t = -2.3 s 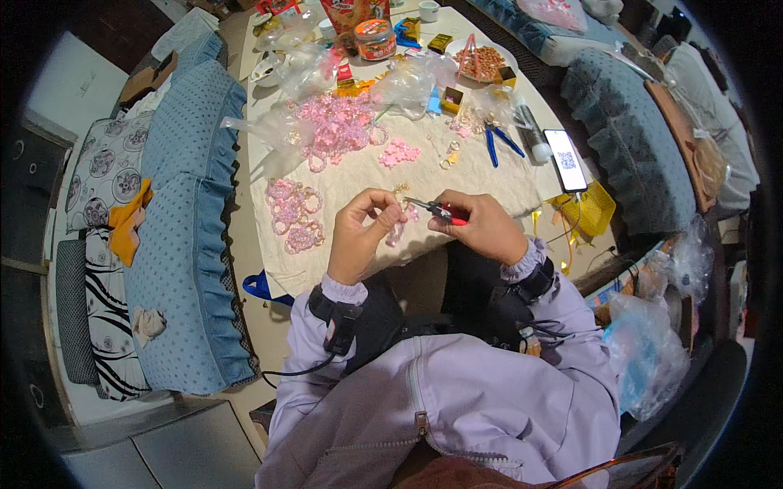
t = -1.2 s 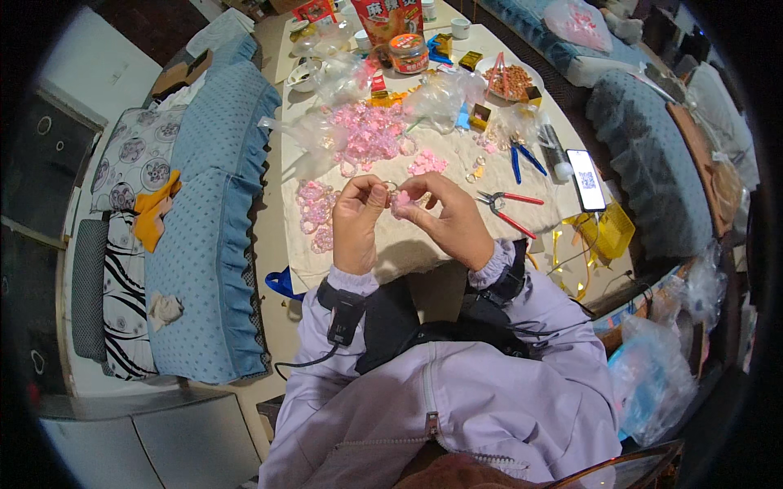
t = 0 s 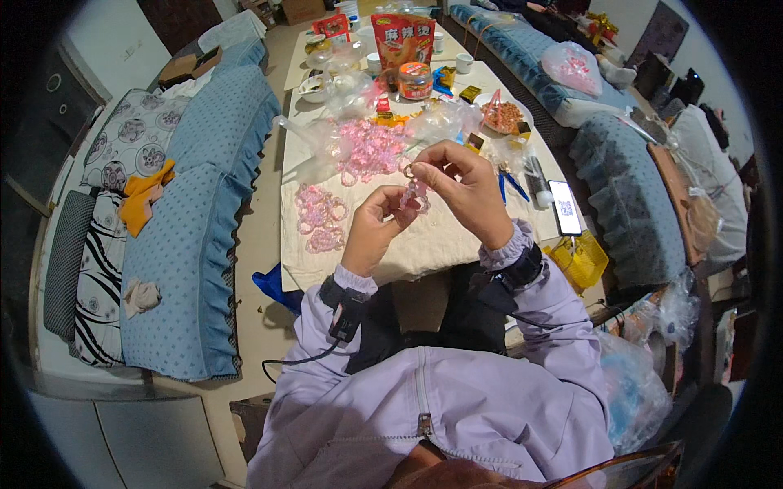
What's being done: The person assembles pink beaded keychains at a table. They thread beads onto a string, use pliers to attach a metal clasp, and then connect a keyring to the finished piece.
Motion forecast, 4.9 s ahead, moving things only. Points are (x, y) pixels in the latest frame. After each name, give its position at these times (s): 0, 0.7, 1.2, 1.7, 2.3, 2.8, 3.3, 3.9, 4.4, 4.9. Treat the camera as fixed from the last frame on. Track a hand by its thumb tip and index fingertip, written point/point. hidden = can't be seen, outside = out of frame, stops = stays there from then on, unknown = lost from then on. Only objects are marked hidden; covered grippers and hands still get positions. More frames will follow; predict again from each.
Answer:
pink beaded keychain with flower charm: (415, 192) (413, 193) (409, 191) (410, 189) (402, 196) (412, 197) (411, 196) (403, 205) (418, 211) (411, 213)
left hand: (413, 210)/(408, 193) (415, 203)/(416, 188) (409, 209)/(403, 173) (393, 211)/(390, 166) (396, 176)/(397, 174) (394, 173)/(405, 171) (394, 175)/(405, 173) (399, 178)/(406, 179) (404, 180)/(411, 186) (411, 191)/(419, 182)
right hand: (416, 173)/(420, 168) (413, 173)/(415, 172) (414, 171)/(415, 165) (416, 161)/(416, 159) (408, 195)/(412, 173) (423, 182)/(421, 172) (427, 178)/(421, 170) (414, 192)/(415, 182) (426, 189)/(424, 187) (435, 184)/(428, 185)

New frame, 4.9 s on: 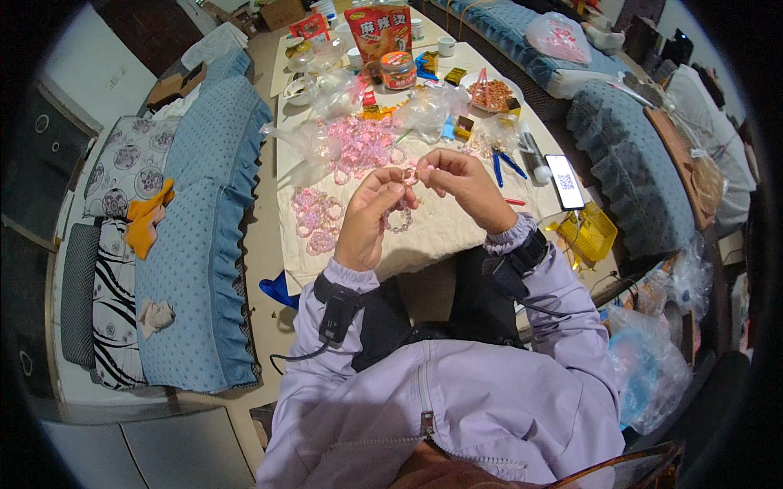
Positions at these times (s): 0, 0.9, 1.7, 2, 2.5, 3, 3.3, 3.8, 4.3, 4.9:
pink beaded keychain with flower charm: (401, 205) (400, 212) (398, 231) (398, 234) (402, 231) (409, 226) (411, 223) (422, 204) (420, 184) (411, 183)
left hand: (398, 183)/(406, 174) (404, 188)/(413, 186) (404, 205)/(410, 211) (400, 206)/(409, 211) (402, 209)/(409, 209) (400, 203)/(410, 200) (404, 202)/(414, 200) (413, 206)/(414, 185) (401, 197)/(404, 169) (422, 196)/(412, 167)
right hand: (422, 173)/(416, 175) (426, 178)/(420, 181) (424, 199)/(420, 205) (424, 203)/(419, 210) (427, 201)/(420, 208) (428, 204)/(423, 203) (425, 199)/(423, 200) (427, 179)/(426, 177) (426, 159)/(427, 166) (420, 160)/(417, 164)

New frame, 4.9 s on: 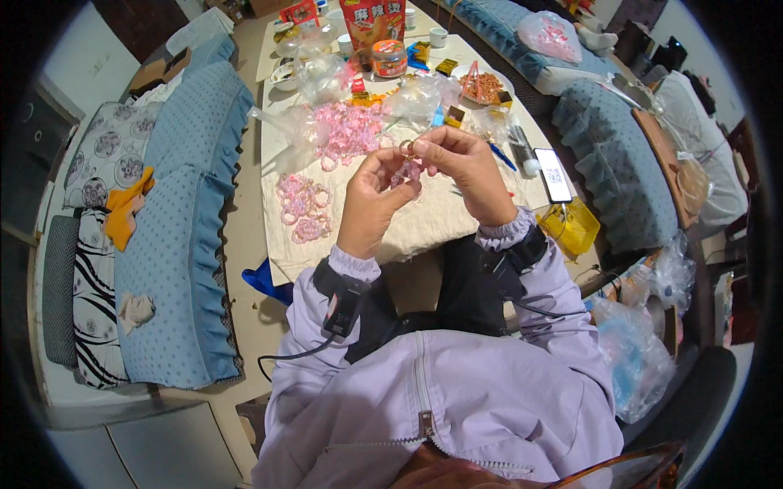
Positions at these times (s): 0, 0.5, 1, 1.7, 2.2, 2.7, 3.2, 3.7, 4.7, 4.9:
pink beaded keychain with flower charm: (407, 170) (407, 163) (398, 155) (371, 130) hidden hidden hidden hidden hidden hidden
left hand: (417, 184)/(407, 154) (408, 191)/(399, 154) (353, 217)/(353, 192) (357, 240)/(362, 232) (356, 241)/(360, 234) (339, 258)/(344, 262) (264, 214)/(277, 242) (298, 221)/(308, 244) (303, 214)/(299, 214) (299, 201)/(302, 203)
right hand: (418, 146)/(414, 151) (418, 140)/(415, 141) (407, 129)/(406, 133) (368, 105)/(371, 107) (443, 183)/(442, 181) (450, 192)/(449, 188) (446, 197)/(448, 193) (443, 198)/(446, 193) (448, 196)/(448, 191) (444, 192)/(442, 186)

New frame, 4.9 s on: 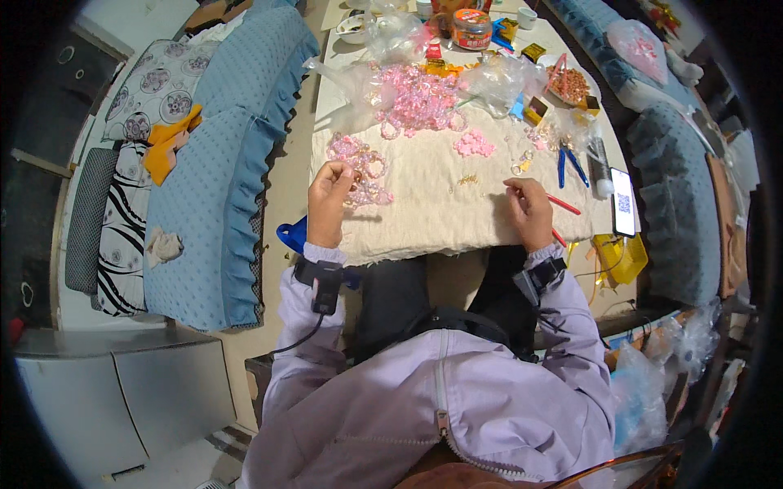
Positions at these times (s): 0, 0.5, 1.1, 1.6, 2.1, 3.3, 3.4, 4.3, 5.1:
pink beaded keychain: (367, 192) (410, 212) (413, 205) (433, 238) (438, 212) (416, 212) (416, 210) (434, 203) (441, 221)
small pink flower charm: hidden hidden hidden hidden hidden hidden (481, 143) (456, 179) (458, 188)
left hand: (350, 169)/(352, 170) (392, 171)/(395, 174) (413, 184)/(416, 190) (423, 199)/(426, 199) (441, 218)/(436, 197) (413, 193)/(422, 196) (416, 192)/(424, 195) (429, 181)/(436, 179) (443, 194)/(441, 193)
right hand: (509, 191)/(508, 183) (419, 210)/(413, 198) (428, 206)/(419, 196) (426, 214)/(425, 210) (438, 198)/(445, 201) (482, 148)/(486, 141) (480, 149)/(485, 142) (455, 179)/(455, 170) (456, 188)/(454, 187)

